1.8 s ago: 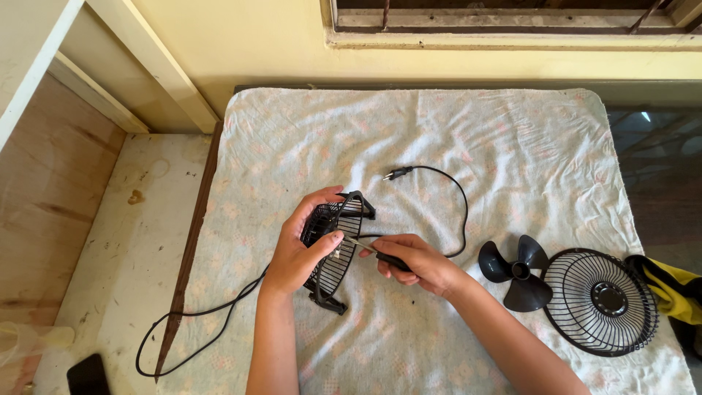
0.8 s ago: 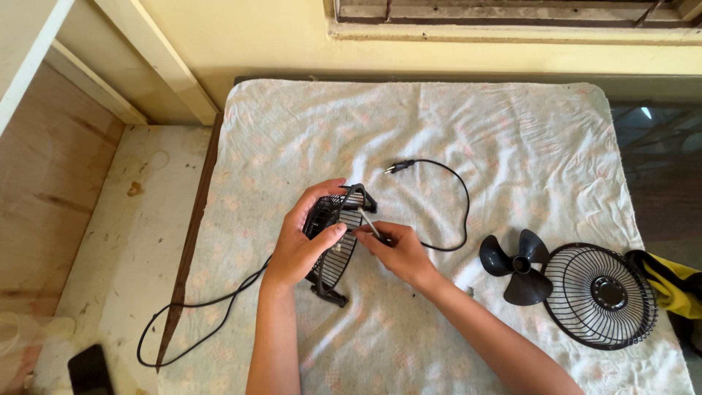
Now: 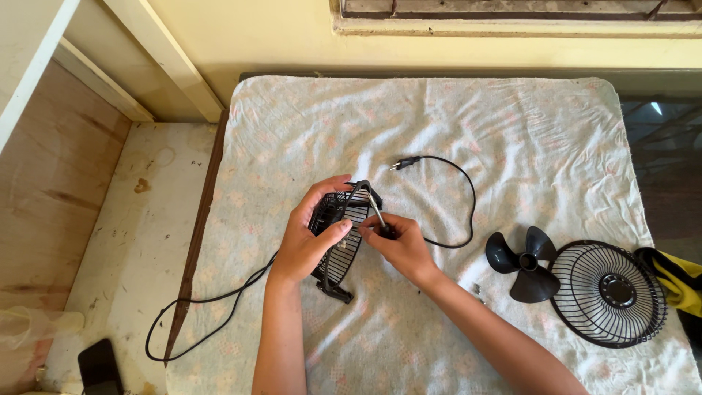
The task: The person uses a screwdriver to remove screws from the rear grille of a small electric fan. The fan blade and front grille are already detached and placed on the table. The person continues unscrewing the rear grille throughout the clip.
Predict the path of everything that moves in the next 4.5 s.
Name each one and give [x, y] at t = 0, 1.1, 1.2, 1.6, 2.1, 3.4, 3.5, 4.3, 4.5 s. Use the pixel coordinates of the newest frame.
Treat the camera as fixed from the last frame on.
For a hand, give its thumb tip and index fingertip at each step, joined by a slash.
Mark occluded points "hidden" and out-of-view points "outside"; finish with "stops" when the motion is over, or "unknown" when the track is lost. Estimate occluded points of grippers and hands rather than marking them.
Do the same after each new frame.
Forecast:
black-handled screwdriver: [383, 225] [516, 313] [515, 314] [510, 317] [511, 314] [369, 241] [370, 242] [366, 269] [367, 269]
small metal screw: [358, 228] [495, 301] [494, 302] [488, 304] [474, 304] stops
right hand: [363, 232]/[362, 231] [504, 313]/[510, 301] [504, 314]/[509, 301] [499, 317]/[503, 304] [492, 298]/[497, 291] [344, 251]/[354, 215] [344, 253]/[355, 215] [357, 264]/[349, 238] [365, 261]/[344, 238]

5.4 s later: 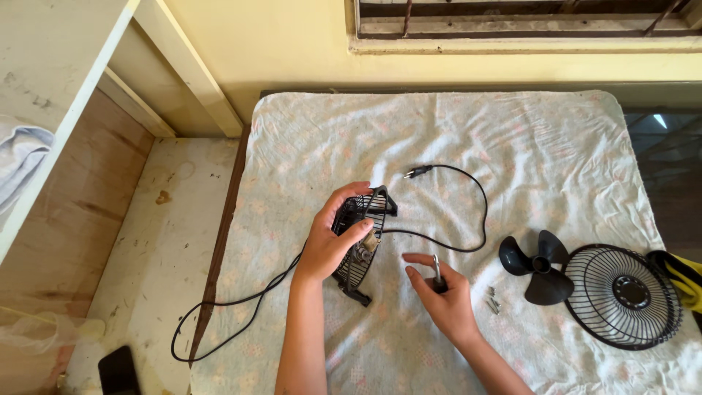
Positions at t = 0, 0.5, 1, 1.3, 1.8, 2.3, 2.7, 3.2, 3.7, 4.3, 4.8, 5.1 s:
small black fan body with rear grille and stand: [360, 239] [361, 241] [367, 233] [378, 232] [393, 243] [379, 247] [368, 247] [373, 245] [374, 243] [380, 251] [387, 260] [390, 262]
black-handled screwdriver: [439, 278] [395, 299] [422, 281] [437, 275] [467, 251] [449, 235] [429, 228] [432, 227] [452, 270] [428, 304] [425, 299] [423, 298]
left hand: [372, 223]/[370, 193] [372, 220]/[365, 177] [373, 201]/[345, 173] [391, 219]/[357, 179] [385, 255]/[351, 200] [368, 262]/[334, 227] [360, 261]/[327, 231] [367, 260]/[335, 229] [352, 236]/[347, 223] [353, 243]/[353, 239] [363, 253]/[360, 240] [389, 276]/[388, 251]
right hand: [411, 275]/[406, 263] [367, 299]/[366, 278] [401, 274]/[397, 256] [419, 264]/[407, 250] [449, 241]/[434, 238] [436, 223]/[425, 222] [422, 217]/[415, 216] [423, 215]/[411, 211] [433, 267]/[425, 253] [422, 319]/[416, 287] [420, 309]/[410, 289] [419, 308]/[408, 288]

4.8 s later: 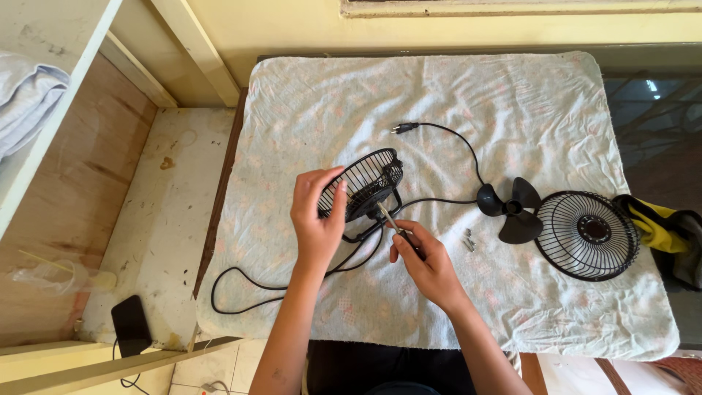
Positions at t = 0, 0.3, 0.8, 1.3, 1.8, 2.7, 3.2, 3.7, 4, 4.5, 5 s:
left hand: [343, 184]/[339, 171] [366, 205]/[364, 178] [366, 205]/[363, 180] [365, 206]/[363, 180] [359, 203]/[364, 182] [361, 203]/[365, 183] [361, 202]/[365, 183] [360, 202]/[364, 183] [359, 203]/[363, 183] [357, 204]/[339, 176] [360, 194]/[363, 193]
right hand: [397, 240]/[389, 225] [396, 240]/[387, 225] [399, 234]/[383, 226] [414, 231]/[387, 228] [409, 232]/[386, 223] [427, 230]/[397, 216] [416, 230]/[381, 230] [398, 241]/[400, 219] [429, 233]/[399, 220] [420, 230]/[383, 236] [398, 241]/[401, 218]

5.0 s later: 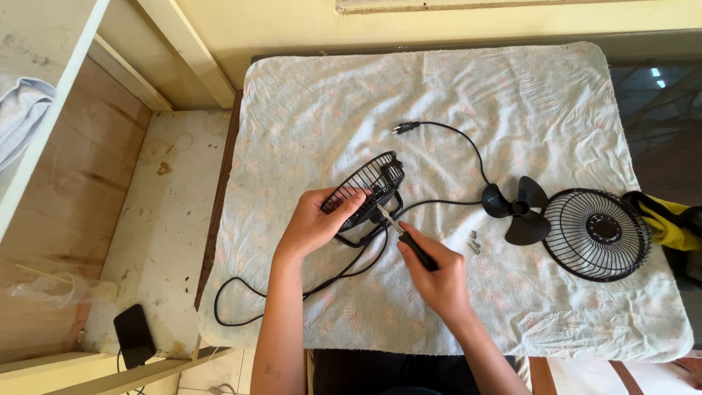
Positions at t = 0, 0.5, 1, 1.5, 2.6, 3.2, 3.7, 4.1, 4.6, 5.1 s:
left hand: [360, 199]/[363, 197] [370, 209]/[366, 205] stops
right hand: [400, 246]/[403, 222] [401, 245]/[404, 222] [418, 235]/[386, 236] [402, 247]/[402, 223] [417, 232]/[384, 238] [399, 246]/[402, 222] [434, 230]/[393, 233] [417, 238]/[388, 240] [402, 247]/[404, 223] [432, 228]/[389, 232]

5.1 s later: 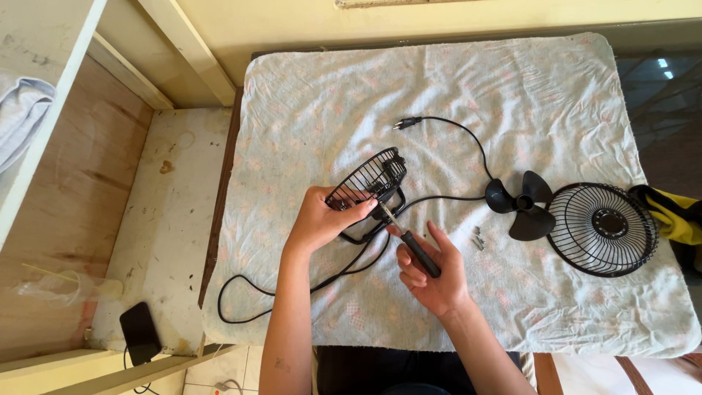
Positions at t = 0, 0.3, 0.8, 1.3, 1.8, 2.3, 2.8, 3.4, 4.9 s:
right hand: [433, 223]/[391, 228] [418, 230]/[388, 233] [401, 243]/[407, 225] [443, 221]/[402, 221] [415, 237]/[391, 239] [400, 248]/[403, 226] [433, 224]/[392, 232] [406, 242]/[408, 224] [402, 245]/[405, 224]

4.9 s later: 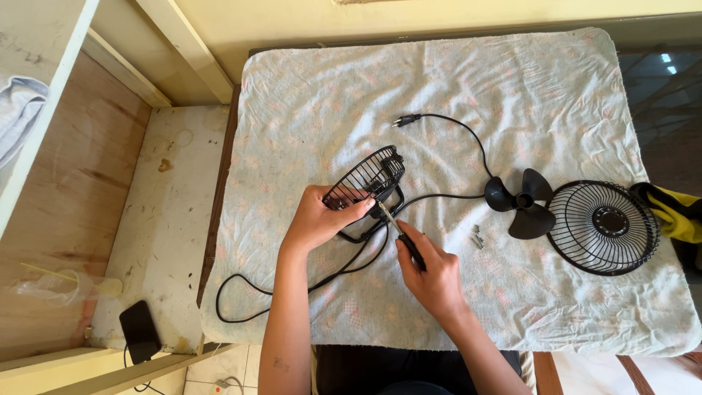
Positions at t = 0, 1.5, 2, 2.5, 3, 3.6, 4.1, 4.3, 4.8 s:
black-handled screwdriver: [403, 236] [403, 234] [404, 234] [410, 236] [405, 235] [403, 238] [413, 223] [404, 214] [399, 213]
right hand: [401, 243]/[403, 221] [400, 242]/[400, 228] [399, 243]/[401, 222] [434, 220]/[390, 225] [409, 241]/[392, 232] [402, 240]/[406, 224] [399, 223]/[409, 212] [381, 212]/[395, 200] [384, 209]/[391, 196]

